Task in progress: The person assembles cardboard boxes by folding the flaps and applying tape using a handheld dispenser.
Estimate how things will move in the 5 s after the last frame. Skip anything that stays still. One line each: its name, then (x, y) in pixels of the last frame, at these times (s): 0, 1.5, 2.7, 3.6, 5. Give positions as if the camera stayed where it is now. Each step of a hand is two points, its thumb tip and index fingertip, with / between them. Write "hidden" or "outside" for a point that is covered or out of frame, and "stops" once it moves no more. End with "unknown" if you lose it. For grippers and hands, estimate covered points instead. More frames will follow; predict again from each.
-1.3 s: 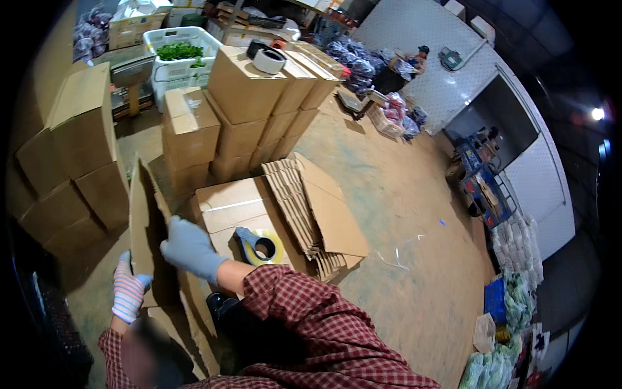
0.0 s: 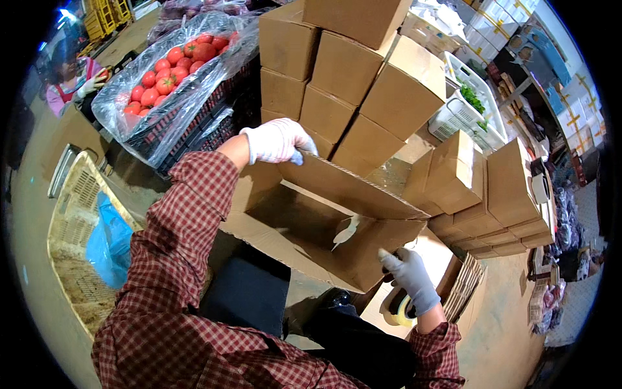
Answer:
brown cardboard box: (321, 222) (353, 208) (356, 212) (341, 219) (348, 229)
left hand: (299, 165)/(311, 154) (311, 198)/(310, 192) (325, 227)/(306, 210) (342, 257)/(353, 240) (346, 225)/(356, 190)
right hand: (380, 253)/(386, 264) (417, 255)/(416, 253) (420, 243)/(418, 246) (388, 234)/(394, 211) (420, 255)/(420, 244)

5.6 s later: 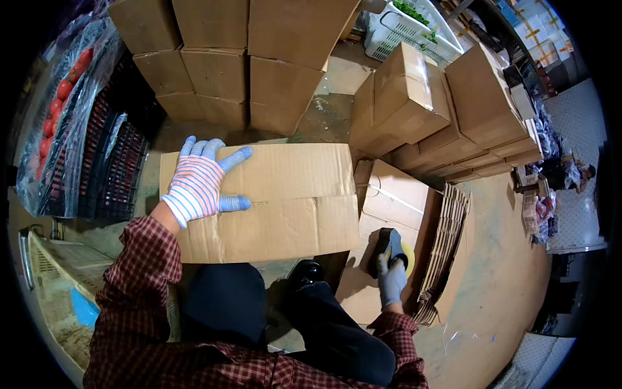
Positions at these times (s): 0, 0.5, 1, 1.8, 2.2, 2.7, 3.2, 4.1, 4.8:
brown cardboard box: (260, 202) (274, 212) (251, 211) (220, 229) (211, 243) (207, 234) (207, 234) (215, 231) (229, 209)
tape dispenser with yellowish tape roll: (393, 253) (402, 250) (347, 220) (263, 203) (271, 200) (258, 205) (256, 221) (253, 215) (350, 350)
left hand: (247, 206)/(244, 151) (264, 216)/(270, 164) (248, 218)/(235, 164) (225, 193)/(221, 162) (246, 113)/(266, 137) (253, 143)/(256, 148) (245, 126)/(238, 131) (228, 194)/(224, 166) (246, 268)/(223, 206)
right hand: (382, 255)/(397, 256) (407, 256)/(406, 252) (407, 212)/(382, 197) (296, 198)/(282, 192) (319, 200)/(301, 188) (296, 205)/(279, 201) (283, 212)/(271, 210) (283, 206)/(268, 197) (377, 371)/(368, 358)

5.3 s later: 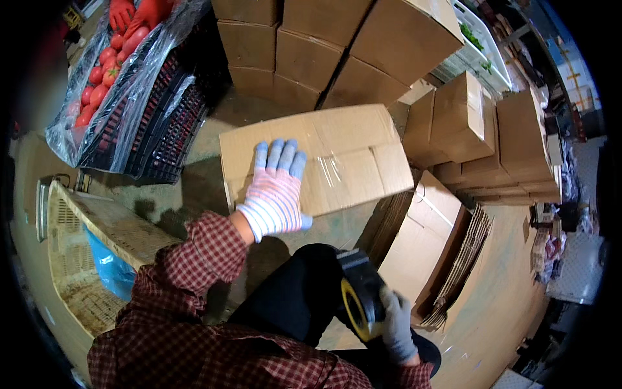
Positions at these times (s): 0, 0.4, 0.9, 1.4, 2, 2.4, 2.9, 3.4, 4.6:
brown cardboard box: (316, 161) (315, 161) (317, 179) (307, 194) (324, 185) (324, 185) (324, 185) (326, 187) (337, 192)
tape dispenser with yellowish tape roll: (362, 295) (355, 253) (356, 265) (449, 254) (425, 248) (438, 234) (443, 217) (440, 220) (405, 231)
left hand: (308, 217)/(296, 153) (309, 215)/(299, 153) (303, 236)/(304, 178) (244, 189)/(222, 154) (387, 220)/(388, 225) (261, 132)/(256, 141) (250, 151)/(246, 152) (266, 138)/(256, 125) (334, 237)/(354, 200)
right hand: (384, 288)/(375, 294) (370, 228)/(369, 243) (374, 239)/(366, 242) (486, 266)/(473, 250) (468, 269)/(445, 254) (469, 257)/(456, 245) (466, 223)/(461, 214) (468, 218)/(461, 216) (411, 218)/(421, 227)

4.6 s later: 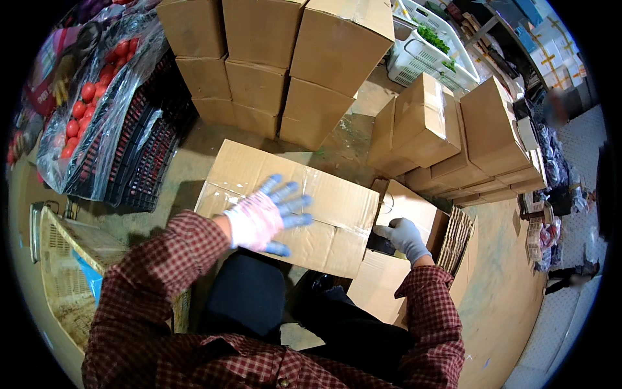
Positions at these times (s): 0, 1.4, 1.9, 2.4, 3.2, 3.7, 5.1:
brown cardboard box: (289, 209) (261, 190) (245, 175) (227, 141) stops
tape dispenser with yellowish tape roll: (382, 243) (398, 263) stops
brown cardboard box: hidden hidden hidden hidden (465, 282) (467, 277) (344, 259)
left hand: (290, 252)/(309, 216) (213, 168)/(194, 142) (154, 158)/(157, 164) (106, 176)/(107, 163) (190, 168)/(195, 150) (180, 142)/(198, 120) (343, 290)/(315, 241)
right hand: (377, 229)/(391, 238) (342, 218)/(330, 209) (348, 199)/(351, 206) (204, 169)/(201, 151) (435, 324)/(436, 326) (445, 317)/(443, 321) (341, 370)/(341, 351)

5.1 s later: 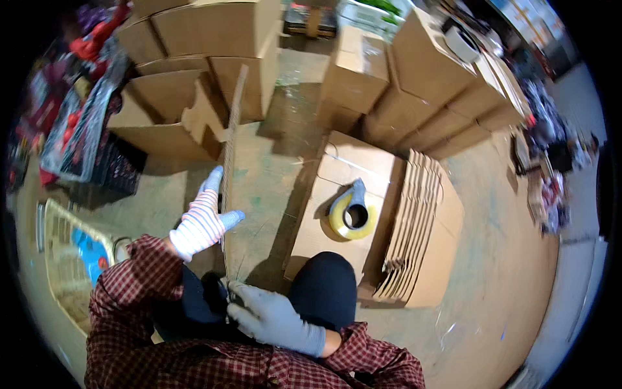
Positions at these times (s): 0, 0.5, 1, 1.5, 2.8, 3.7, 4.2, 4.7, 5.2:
brown cardboard box: (231, 180) (238, 191) (230, 202) (228, 229) (205, 208) (198, 224) (198, 222) (201, 220) (201, 217)
left hand: (242, 215)/(220, 174) (253, 221)/(228, 196) (188, 208)/(183, 199) (142, 242)/(141, 231) (214, 271)/(193, 268) (236, 247)/(229, 226) (172, 230)/(153, 210) (165, 246)/(146, 231) (202, 222)/(185, 193)
right hand: (237, 301)/(241, 280) (238, 176)/(253, 159) (273, 182)/(271, 169) (323, 186)/(321, 171) (262, 170)/(271, 189) (210, 163)/(205, 144) (235, 202)/(228, 179) (248, 134)/(247, 130) (225, 153)/(227, 129)

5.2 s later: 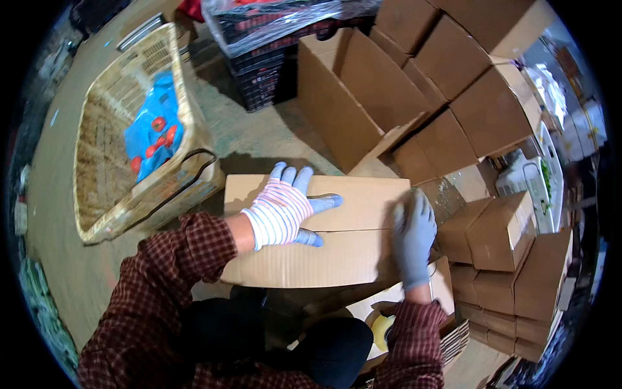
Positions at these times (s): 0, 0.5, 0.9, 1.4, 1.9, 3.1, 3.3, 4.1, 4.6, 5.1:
tape dispenser with yellowish tape roll: (385, 331) (385, 331) (385, 331) (385, 331) (397, 328) (416, 260) (396, 246) (394, 249) (398, 272) (397, 267)
brown cardboard box: (319, 230) (335, 225) (334, 229) (344, 241) (353, 242) (335, 246) (331, 246) (327, 246) (327, 246) (351, 252)
left hand: (320, 240)/(331, 196) (328, 229)/(335, 185) (332, 230)/(340, 186) (342, 247)/(349, 200) (342, 250)/(350, 205) (351, 255)/(338, 195) (348, 250)/(338, 196) (381, 189)/(382, 197) (345, 150)/(334, 156) (325, 206)/(322, 200)
right hand: (396, 207)/(416, 190) (314, 280)/(333, 248) (306, 284)/(330, 254) (337, 286)/(354, 264) (397, 328)/(400, 326) (459, 272)/(445, 253) (433, 254)/(418, 243) (427, 262)/(408, 249) (438, 292)/(423, 269) (430, 290)/(413, 275)

